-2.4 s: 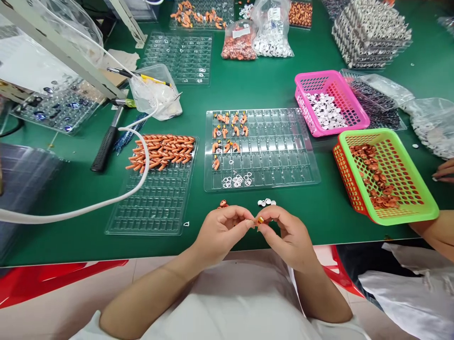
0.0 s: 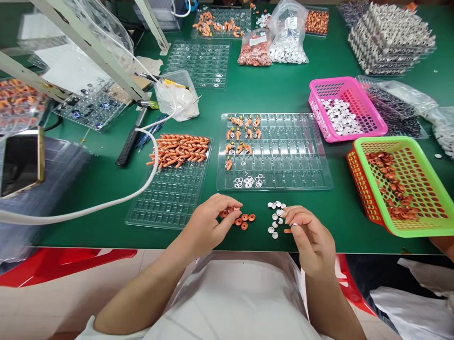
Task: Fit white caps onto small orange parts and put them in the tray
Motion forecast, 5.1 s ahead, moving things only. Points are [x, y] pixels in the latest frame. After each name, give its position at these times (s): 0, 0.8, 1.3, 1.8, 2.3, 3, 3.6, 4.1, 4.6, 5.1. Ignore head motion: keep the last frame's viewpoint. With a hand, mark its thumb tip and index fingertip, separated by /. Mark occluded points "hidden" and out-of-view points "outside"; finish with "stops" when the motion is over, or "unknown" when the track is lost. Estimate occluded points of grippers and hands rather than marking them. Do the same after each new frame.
round orange cap with white insert: [236, 209] [256, 208] [269, 207] [265, 216] [267, 220] [267, 220] [266, 222] [265, 226] [263, 218] [263, 219]
thin grey disc: [295, 225] [294, 229] [277, 230] [278, 221] [271, 220] [269, 219] [268, 222] [267, 226] [264, 217] [264, 219]
left hand: [238, 211]/[241, 209] [259, 211]/[259, 213] [270, 212]/[273, 206] [267, 220]/[270, 215] [266, 223]/[272, 218] [267, 223]/[269, 218] [267, 223]/[269, 221] [266, 228]/[271, 225] [265, 222]/[267, 217] [263, 221]/[262, 220]
right hand: [297, 226]/[292, 231] [295, 231]/[292, 233] [280, 234]/[276, 234] [280, 225]/[277, 227] [274, 221]/[274, 226] [273, 218]/[273, 225] [272, 219]/[272, 227] [270, 223]/[273, 229] [271, 220]/[266, 224] [270, 224]/[265, 222]

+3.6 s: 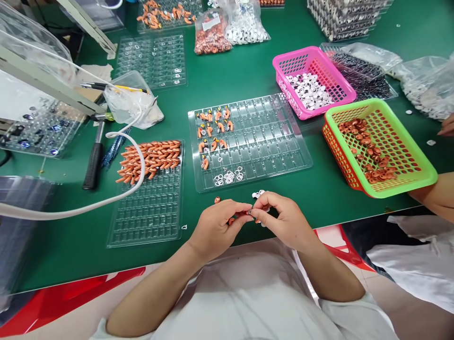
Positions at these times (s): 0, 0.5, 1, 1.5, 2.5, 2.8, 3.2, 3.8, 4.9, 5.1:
right hand: [254, 209]/[255, 217] [251, 214]/[255, 219] [250, 210]/[246, 216] [252, 214]/[246, 214] [256, 212]/[252, 218] [255, 212]/[253, 218] [254, 210]/[255, 215] [255, 212]/[253, 218] [253, 213]/[248, 207] [253, 211]/[249, 207]

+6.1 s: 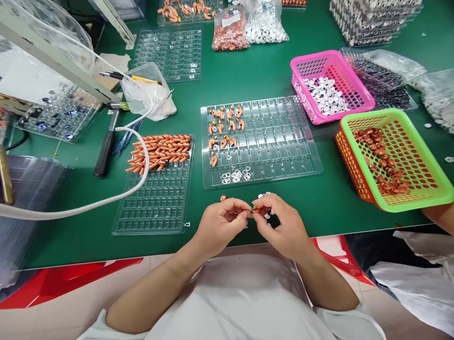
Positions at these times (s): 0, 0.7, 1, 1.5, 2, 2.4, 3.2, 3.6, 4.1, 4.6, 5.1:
curved orange part with yellow tip: [261, 212] [261, 212] [268, 211] [269, 213] [261, 222] [255, 230] [247, 240] [248, 241] [249, 236] [264, 218] [272, 217]
round orange cap with white insert: [251, 212] [253, 213] [255, 211] [254, 214] [252, 216] [252, 217] [249, 228] [249, 228] [248, 224] [252, 210] [256, 214]
left hand: [248, 214]/[251, 213] [247, 216]/[252, 215] [255, 213]/[253, 208] [254, 219]/[257, 213] [251, 219]/[258, 212] [253, 221]/[261, 215] [250, 232]/[255, 224] [250, 233]/[256, 226] [248, 229]/[255, 220] [249, 212]/[255, 203] [255, 220]/[259, 211]
right hand: [258, 216]/[253, 210] [260, 215]/[253, 213] [262, 213]/[258, 213] [263, 213]/[258, 218] [261, 216]/[258, 223] [259, 219]/[258, 227] [257, 229]/[250, 235] [257, 230]/[250, 236] [255, 225]/[250, 234] [253, 225]/[255, 214] [262, 218]/[263, 220]

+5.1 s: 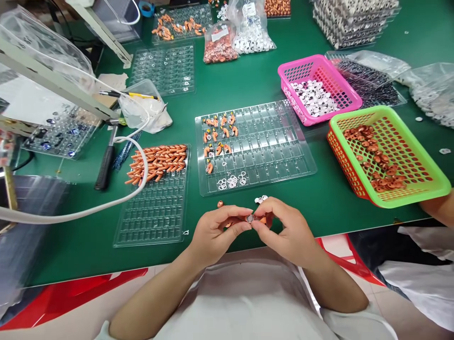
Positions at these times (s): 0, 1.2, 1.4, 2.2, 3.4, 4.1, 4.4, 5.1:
curved orange part with yellow tip: [263, 220] [264, 219] [262, 218] hidden [291, 206] stops
thin grey disc: [250, 218] [252, 217] [252, 217] [257, 214] hidden [283, 203] stops
left hand: [249, 224]/[253, 215] [248, 222]/[250, 218] [249, 222]/[250, 216] [249, 224]/[249, 215] [251, 227]/[257, 222] [247, 228]/[255, 231] [248, 229]/[255, 231] [248, 223]/[254, 224]
right hand: [256, 222]/[257, 224] [256, 220]/[262, 226] [255, 217]/[261, 227] [259, 213]/[264, 222] [261, 229]/[251, 228] [256, 231]/[251, 235] [255, 230]/[251, 234] [256, 223]/[249, 224]

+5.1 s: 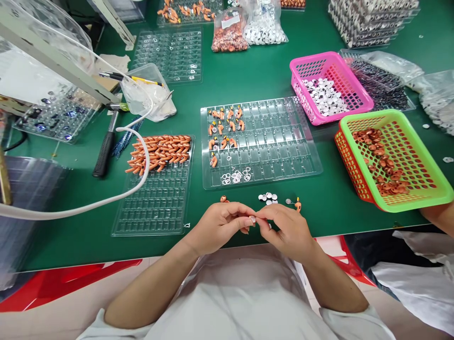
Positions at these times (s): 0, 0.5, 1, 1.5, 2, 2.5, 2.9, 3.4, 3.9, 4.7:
round orange cap with white insert: [253, 219] [252, 223] [252, 223] [251, 221] [251, 217] [247, 210] [251, 212] [252, 211] [252, 212] [254, 217]
left hand: [253, 220]/[258, 220] [252, 223]/[258, 225] [253, 225]/[258, 227] [251, 224]/[258, 223] [252, 220]/[258, 217] [247, 213]/[251, 207] [255, 214]/[254, 210] [253, 213]/[253, 212] [253, 213]/[252, 212] [257, 223]/[261, 213]
right hand: [261, 219]/[255, 221] [259, 225]/[256, 230] [257, 226]/[256, 230] [255, 224]/[257, 227] [259, 219]/[251, 226] [267, 226]/[243, 220] [260, 217]/[255, 218] [259, 214]/[253, 218] [257, 214]/[256, 221] [262, 217]/[260, 225]

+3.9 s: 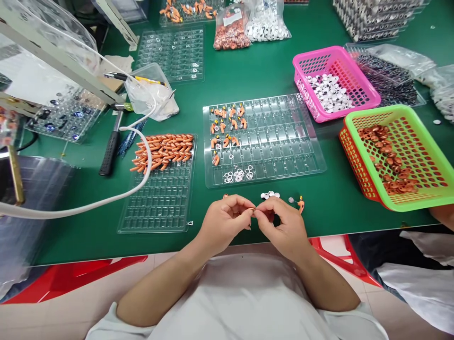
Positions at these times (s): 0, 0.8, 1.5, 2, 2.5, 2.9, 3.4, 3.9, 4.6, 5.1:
curved orange part with yellow tip: [302, 204] [302, 204] [302, 204] [302, 204] [301, 205] [301, 205] hidden hidden hidden [282, 226]
round orange cap with white insert: [254, 211] [256, 215] [265, 217] [265, 218] [258, 214] [254, 210] [253, 207] [267, 216] [256, 209] [263, 209]
thin grey disc: [291, 199] [291, 199] [291, 199] [291, 199] [291, 199] [292, 199] [291, 201] [271, 211] [268, 206] [278, 211]
left hand: [256, 212]/[254, 210] [259, 222]/[263, 212] [269, 223]/[271, 216] [271, 225]/[268, 218] [262, 220]/[261, 215] [256, 213]/[259, 207] [257, 209]/[259, 202] [264, 215]/[270, 213] [257, 209]/[260, 209] [257, 221]/[266, 209]
right hand: [259, 212]/[258, 220] [264, 215]/[263, 223] [264, 213]/[261, 222] [265, 215]/[263, 225] [283, 208]/[276, 213] [296, 205]/[293, 198] [294, 202]/[294, 205] [276, 216]/[272, 217] [273, 209]/[270, 211] [280, 209]/[277, 215]

